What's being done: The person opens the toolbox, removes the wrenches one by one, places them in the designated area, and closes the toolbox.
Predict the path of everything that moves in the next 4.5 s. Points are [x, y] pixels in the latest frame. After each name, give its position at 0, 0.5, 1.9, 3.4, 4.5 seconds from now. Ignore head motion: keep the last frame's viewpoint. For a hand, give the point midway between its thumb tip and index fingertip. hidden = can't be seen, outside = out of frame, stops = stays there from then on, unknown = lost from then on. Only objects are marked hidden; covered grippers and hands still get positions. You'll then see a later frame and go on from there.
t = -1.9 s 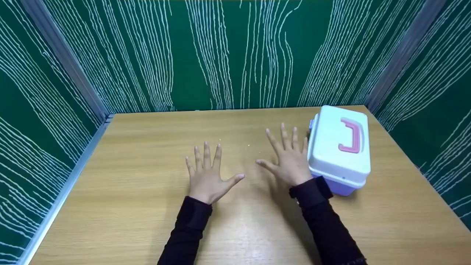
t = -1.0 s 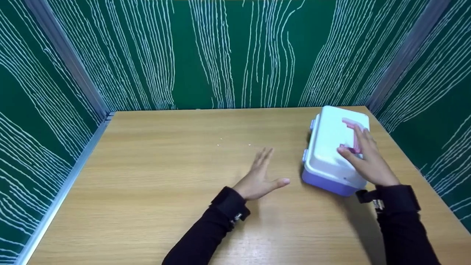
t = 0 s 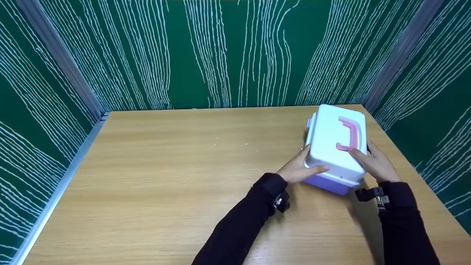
purple toolbox with white lid and pink handle: [336, 149] [333, 150] [279, 151] [245, 170] [243, 171]
left hand: [331, 150] [328, 152] [267, 151] [231, 176] [273, 184]
right hand: [366, 139] [362, 140] [308, 142] [272, 163] [281, 156]

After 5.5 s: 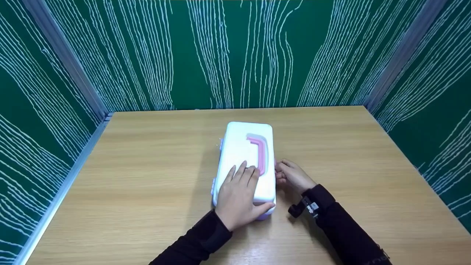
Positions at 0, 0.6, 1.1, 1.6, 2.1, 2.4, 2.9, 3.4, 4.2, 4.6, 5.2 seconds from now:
right hand: [283, 164] [285, 163] [287, 159] [292, 159] [288, 167] [284, 170] [281, 171] [281, 169] stops

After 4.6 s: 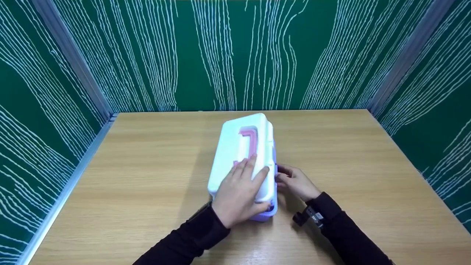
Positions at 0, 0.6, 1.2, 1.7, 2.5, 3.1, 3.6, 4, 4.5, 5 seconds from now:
purple toolbox with white lid and pink handle: [244, 169] [241, 169] [231, 168] [224, 168] [221, 170] stops
left hand: [278, 184] [252, 166] [194, 153] [172, 161] [172, 179] [173, 187] [171, 144] [195, 136] [194, 147] [194, 147]

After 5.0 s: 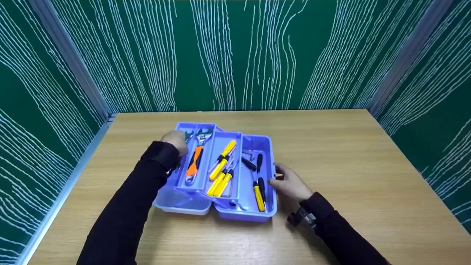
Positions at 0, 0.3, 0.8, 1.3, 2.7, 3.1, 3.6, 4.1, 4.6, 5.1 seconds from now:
silver double open-ended wrench: [183, 149] [181, 147] [174, 141] [214, 139] [297, 151] [314, 150] [312, 164] [311, 170] [308, 173] [307, 174]
left hand: [193, 147] [192, 145] [187, 138] [225, 137] [218, 153] [182, 148] [177, 155] stops
right hand: [278, 170] [278, 171] [285, 162] [277, 148] [303, 147] [317, 147] [318, 158] [318, 166] [317, 175] [316, 179]

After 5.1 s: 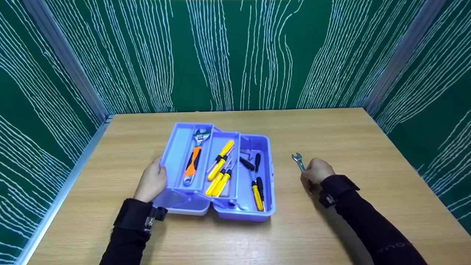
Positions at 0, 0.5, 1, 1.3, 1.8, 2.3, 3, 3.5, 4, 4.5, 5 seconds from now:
adjustable wrench with orange and black handle: [195, 157] [195, 157] [195, 157] [195, 157] [195, 157] [195, 156] [196, 155] [193, 154] [189, 151] [195, 142] [237, 157]
left hand: [173, 158] [172, 158] [172, 158] [175, 155] [204, 137] [213, 152] [208, 156] [209, 150] [208, 145] [214, 135] [249, 149]
right hand: [315, 178] [293, 151] [277, 160] [276, 163] [276, 164] [276, 165] [276, 165] [277, 165] [277, 165] [281, 155] [265, 151]

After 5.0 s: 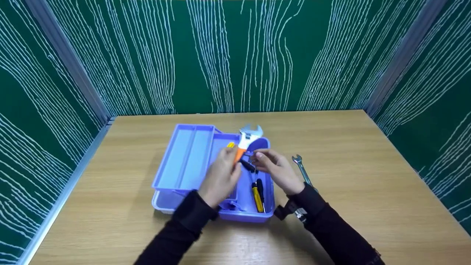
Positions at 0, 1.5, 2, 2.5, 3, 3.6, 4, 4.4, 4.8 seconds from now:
adjustable wrench with orange and black handle: [237, 159] [317, 152] [333, 158] [334, 166] [332, 168] [331, 171] stops
left hand: [249, 151] [192, 152] [174, 160] [170, 163] stops
right hand: [264, 152] [322, 146] [339, 153] [340, 158] [338, 161] [338, 171] [338, 171] [314, 147] [282, 159]

